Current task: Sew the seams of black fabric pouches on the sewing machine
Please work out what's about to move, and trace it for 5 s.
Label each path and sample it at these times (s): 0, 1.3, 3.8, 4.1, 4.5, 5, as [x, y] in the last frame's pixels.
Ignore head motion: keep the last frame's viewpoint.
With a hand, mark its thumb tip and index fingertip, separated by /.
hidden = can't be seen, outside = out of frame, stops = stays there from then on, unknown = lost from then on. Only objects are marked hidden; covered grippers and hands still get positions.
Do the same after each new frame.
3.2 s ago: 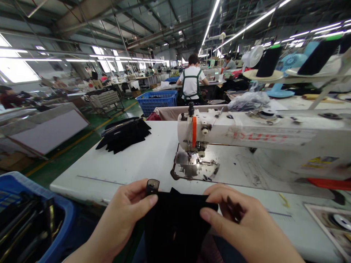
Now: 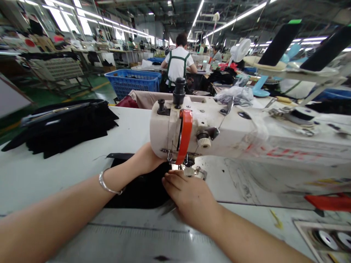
metal thread snips: [169, 209] [187, 199] hidden [244, 221] [186, 189] [204, 168]
right hand: [175, 193]/[162, 181] [191, 190]/[176, 186] unknown

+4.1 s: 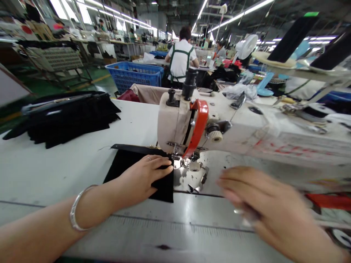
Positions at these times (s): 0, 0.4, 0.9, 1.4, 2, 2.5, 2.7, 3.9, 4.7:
black zippered fabric pouch: [138, 170] [139, 170] [140, 170] [139, 170] [142, 169] [141, 167] [140, 163] [146, 162] [145, 161]
metal thread snips: [247, 214] [187, 183] [207, 163] [207, 161] [195, 187] [184, 212] [182, 208] [187, 209] [193, 207]
right hand: [223, 195]/[212, 183] [188, 174]/[179, 161] [197, 159]/[196, 160] [201, 157]/[203, 164] [193, 168]/[189, 166] [184, 205]/[171, 198] [184, 200]/[172, 195] [183, 202]/[176, 196] [192, 195]/[176, 191]

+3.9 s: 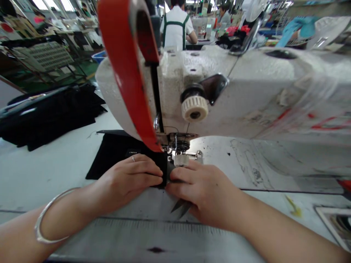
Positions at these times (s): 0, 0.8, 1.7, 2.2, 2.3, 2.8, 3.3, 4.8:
black zippered fabric pouch: [129, 157] [128, 156] [124, 150] [123, 142] [123, 140] [123, 133] [113, 200] [139, 203]
metal thread snips: [182, 207] [188, 204] [180, 203] [174, 188] [174, 189] [176, 188] [178, 190] [178, 173]
right hand: [177, 199]/[169, 192] [187, 190]/[168, 187] [189, 195]/[160, 178] [180, 178]/[165, 169] [179, 178]/[166, 168] [175, 176]/[166, 169] [177, 181]/[166, 172] [170, 178]/[159, 185]

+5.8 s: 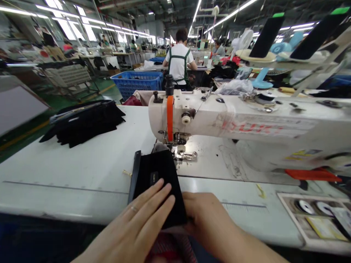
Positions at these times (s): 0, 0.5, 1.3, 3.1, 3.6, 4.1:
black zippered fabric pouch: [157, 186] [150, 184] [151, 183] [149, 181] [147, 186] [151, 162]
left hand: [153, 239]/[165, 206] [147, 225]/[161, 214] [146, 237]/[166, 227] [162, 211]/[165, 215] [166, 180]/[168, 174] [159, 203]/[166, 195]
right hand: [184, 215]/[174, 216] [173, 221]/[169, 229] [178, 235]/[168, 235] [170, 217]/[163, 221] unknown

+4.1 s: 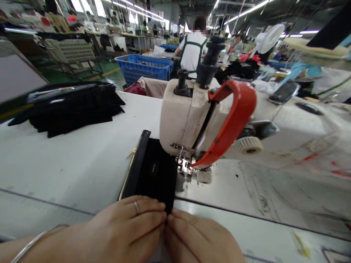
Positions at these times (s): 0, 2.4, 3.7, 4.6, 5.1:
black zippered fabric pouch: [151, 175] [132, 195] [137, 174] [139, 160] [150, 138]
metal thread snips: hidden [188, 205] [190, 215] [187, 202] [195, 188]
left hand: [155, 249]/[166, 233] [157, 183]/[158, 186] [163, 208]/[178, 184] [172, 189]/[178, 180] [164, 170]/[170, 164]
right hand: [176, 232]/[167, 223] [195, 198]/[172, 182] [193, 211]/[186, 209] [193, 197]/[179, 185] [196, 179]/[190, 173]

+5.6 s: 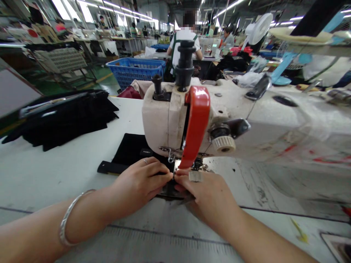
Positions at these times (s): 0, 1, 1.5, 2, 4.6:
black zippered fabric pouch: [137, 157] [136, 150] [136, 149] [135, 149] hidden
metal thread snips: [185, 199] [184, 186] [185, 184] [185, 182] hidden
left hand: [168, 182]/[173, 180] [169, 169]/[172, 172] [168, 166]/[172, 170] [169, 164]/[172, 169] [3, 87]/outside
right hand: [184, 186]/[176, 185] [185, 174]/[175, 169] [187, 174]/[176, 169] [188, 176]/[178, 169] [166, 201]/[151, 204]

